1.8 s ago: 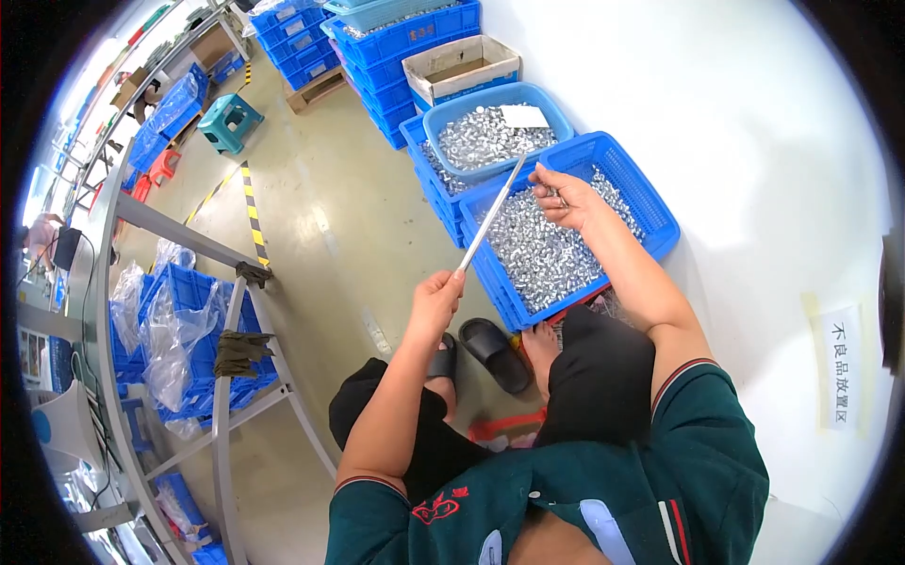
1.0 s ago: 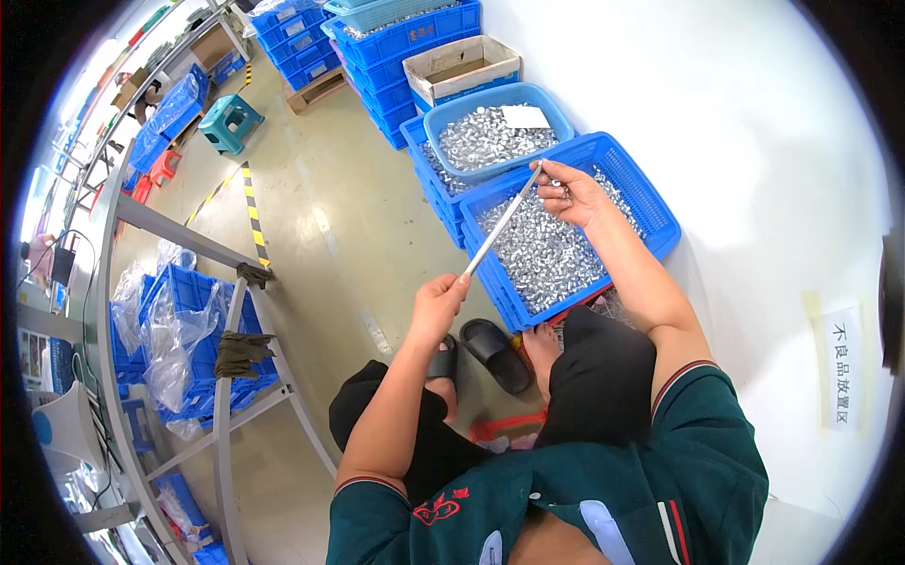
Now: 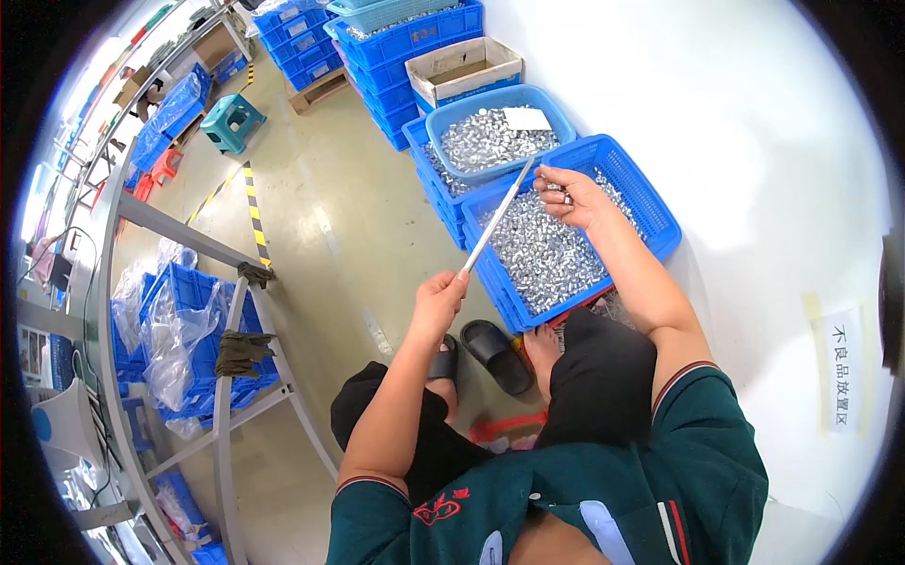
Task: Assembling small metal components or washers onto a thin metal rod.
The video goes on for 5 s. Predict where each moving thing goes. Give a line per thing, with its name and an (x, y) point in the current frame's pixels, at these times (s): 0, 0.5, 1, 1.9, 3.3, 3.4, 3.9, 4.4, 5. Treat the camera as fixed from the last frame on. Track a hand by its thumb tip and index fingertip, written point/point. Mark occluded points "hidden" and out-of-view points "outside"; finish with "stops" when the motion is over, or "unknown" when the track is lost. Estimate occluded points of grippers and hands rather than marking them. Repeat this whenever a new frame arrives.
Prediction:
handful of small silver metal sleeves: (561, 194) (574, 188) (567, 196) (545, 217) (561, 195) (547, 201) (557, 202) (561, 188) (563, 185)
right hand: (544, 168)/(540, 175) (556, 159)/(544, 168) (538, 168)/(532, 179) (532, 200)/(524, 203) (540, 164)/(533, 176) (526, 177)/(520, 188) (537, 180)/(527, 181) (558, 157)/(553, 179) (546, 161)/(553, 173)

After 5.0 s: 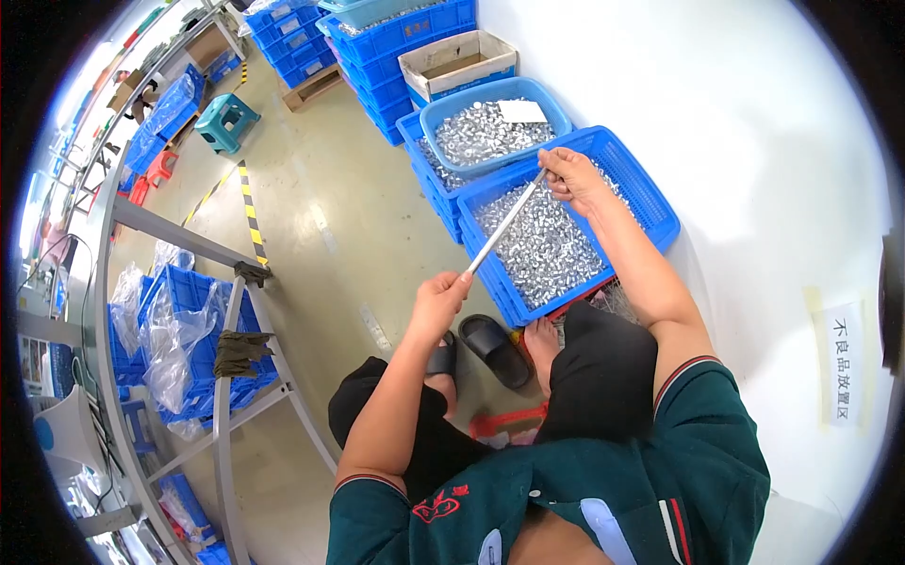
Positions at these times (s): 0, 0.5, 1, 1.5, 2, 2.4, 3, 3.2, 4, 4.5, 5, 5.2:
thin metal rod: (508, 219) (490, 212) (500, 217) (504, 220) (487, 211) (499, 217) stops
handful of small silver metal sleeves: (559, 178) (549, 204) (560, 182) (557, 180) (552, 201) (561, 179) (557, 185) (559, 192) (563, 176) (550, 175) (563, 180) (562, 180)
right hand: (541, 153)/(548, 165) (535, 188)/(529, 187) (551, 153)/(542, 167) (543, 154)/(534, 167) (535, 184)/(525, 188) (552, 151)/(545, 165) (536, 164)/(532, 171) (534, 170)/(526, 174) (557, 143)/(546, 162) (536, 151)/(536, 168) stops

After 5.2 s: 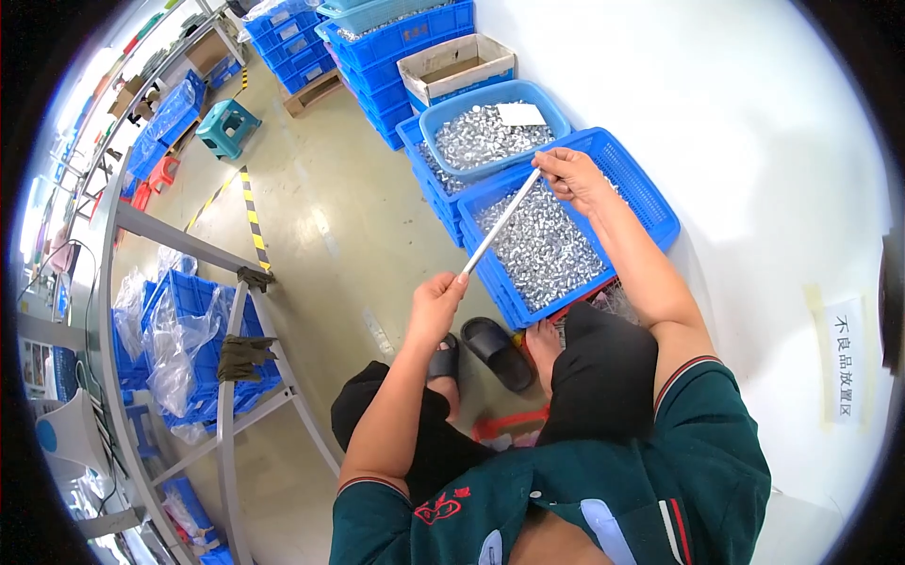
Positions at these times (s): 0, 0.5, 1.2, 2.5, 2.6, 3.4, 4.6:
thin metal rod: (502, 222) (508, 201) (565, 221) (509, 226) (509, 225) (508, 210) (508, 222)
handful of small silver metal sleeves: (561, 182) (559, 206) (601, 207) (559, 202) (561, 201) (547, 192) (570, 185)
left hand: (465, 275)/(459, 298) (478, 253)/(479, 278) (535, 259)/(537, 295) (469, 272)/(469, 300) (470, 274)/(470, 301) (472, 271)/(471, 293) (470, 276)/(464, 299)
right hand: (539, 156)/(541, 167) (540, 187)/(532, 195) (588, 165)/(577, 181) (552, 173)/(541, 186) (554, 171)/(541, 183) (539, 159)/(514, 187) (546, 166)/(545, 170)

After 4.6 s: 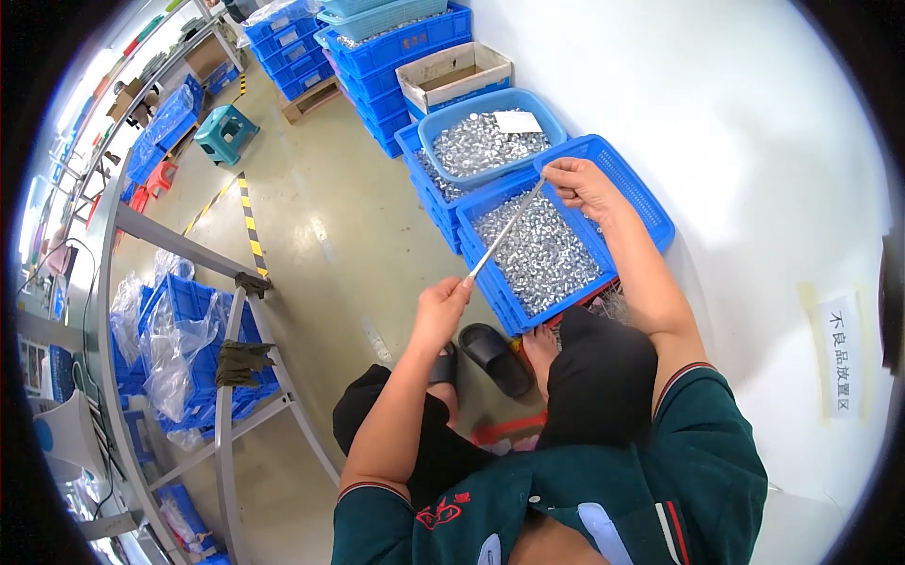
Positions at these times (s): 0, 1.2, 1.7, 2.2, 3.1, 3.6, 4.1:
thin metal rod: (508, 227) (505, 220) (511, 226) (498, 212) (513, 226) (511, 224) (489, 213)
handful of small silver metal sleeves: (568, 191) (558, 199) (557, 189) (528, 235) (563, 186) (548, 207) (527, 219)
right hand: (545, 173)/(544, 176) (553, 174)/(545, 182) (556, 161)/(545, 170) (506, 223)/(501, 231) (556, 161)/(556, 175) (526, 188)/(533, 200) (524, 214)/(518, 208)

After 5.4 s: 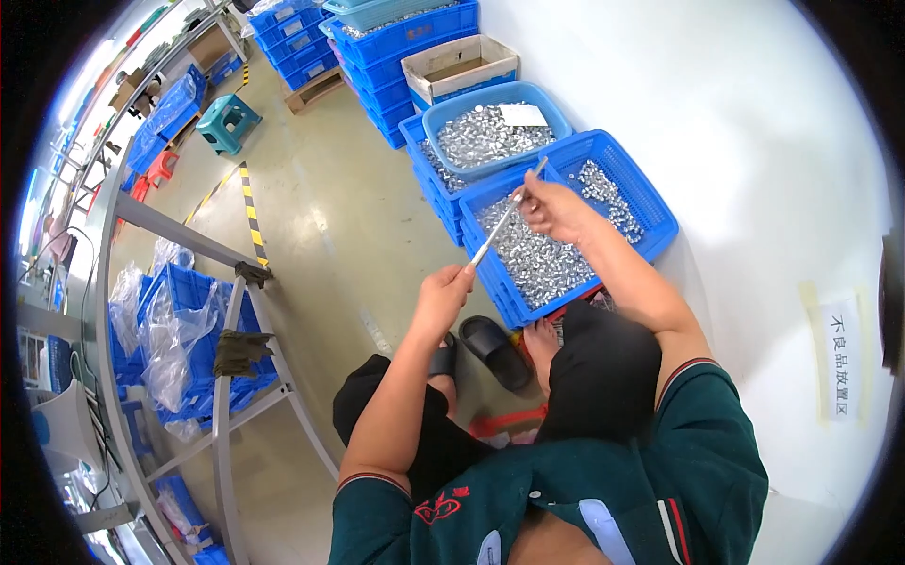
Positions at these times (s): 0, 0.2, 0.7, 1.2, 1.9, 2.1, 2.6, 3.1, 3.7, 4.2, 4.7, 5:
thin metal rod: (506, 215) (494, 207) (508, 215) (509, 220) (506, 213) (511, 222) (515, 221) (515, 211) (499, 197) (483, 191) (488, 198) (502, 196)
handful of small silver metal sleeves: (534, 206) (524, 216) (562, 171) (554, 183) (553, 173) (560, 171) (557, 167) (555, 149) hidden hidden hidden hidden
handful of small silver metal sleeves: hidden hidden hidden hidden hidden hidden hidden hidden hidden hidden (532, 265) (537, 243)
left hand: (471, 268)/(467, 292) (462, 262)/(460, 286) (468, 270)/(463, 293) (470, 273)/(465, 297) (465, 268)/(462, 291) (471, 273)/(467, 294) (474, 276)/(471, 297) (476, 274)/(469, 294) (470, 258)/(471, 283) (457, 254)/(458, 279) (460, 261)/(461, 286) (465, 259)/(465, 282)
right hand: (522, 184)/(517, 202) (518, 208)/(508, 211) (565, 152)/(553, 164) (543, 162)/(535, 177) (555, 164)/(546, 155) (562, 156)/(551, 150) (557, 155)/(552, 144) (561, 145)/(549, 138) (494, 211)/(486, 216) (529, 242)/(532, 224) (520, 272)/(522, 256) (518, 239)/(521, 244)

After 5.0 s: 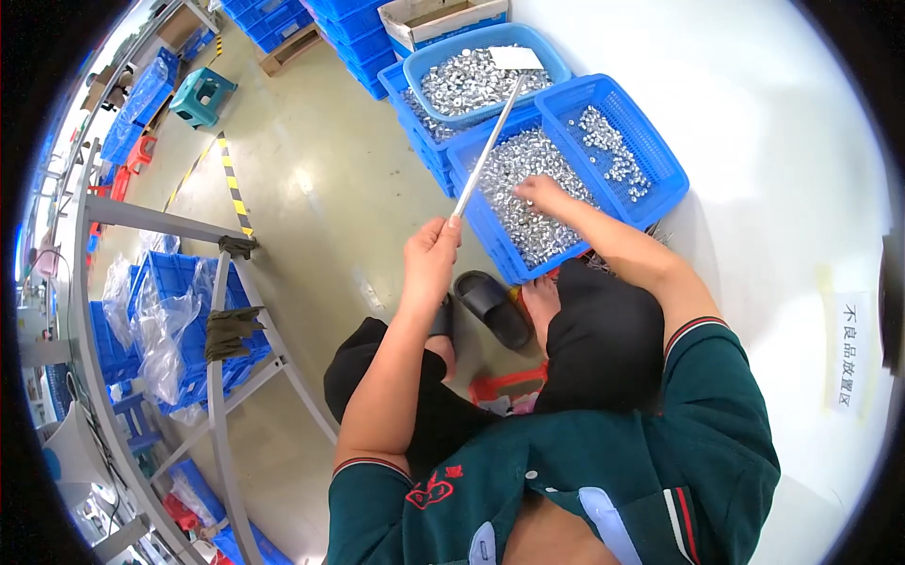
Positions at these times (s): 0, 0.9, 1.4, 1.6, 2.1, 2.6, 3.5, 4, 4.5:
thin metal rod: (486, 150) (481, 164) (480, 172) (484, 175) (488, 181) (474, 158) (495, 176) (495, 174) (483, 168)
handful of small silver metal sleeves: (529, 196) (553, 154) (549, 148) (551, 138) (552, 137) (533, 165) (560, 136) (549, 149) (554, 139)
left hand: (448, 221)/(449, 246) (443, 230)/(442, 256) (441, 236)/(439, 263) (442, 240)/(439, 264) (444, 242)/(440, 266) (443, 223)/(443, 251) (452, 238)/(448, 261) (452, 236)/(448, 260) (445, 232)/(443, 258)
right hand: (507, 193)/(512, 198) (540, 134)/(531, 134) (536, 123)/(527, 125) (542, 115)/(530, 118) (531, 113)/(520, 123) (507, 151)/(501, 157) (552, 104)/(541, 116) (521, 130)/(519, 135) (541, 110)/(524, 118)

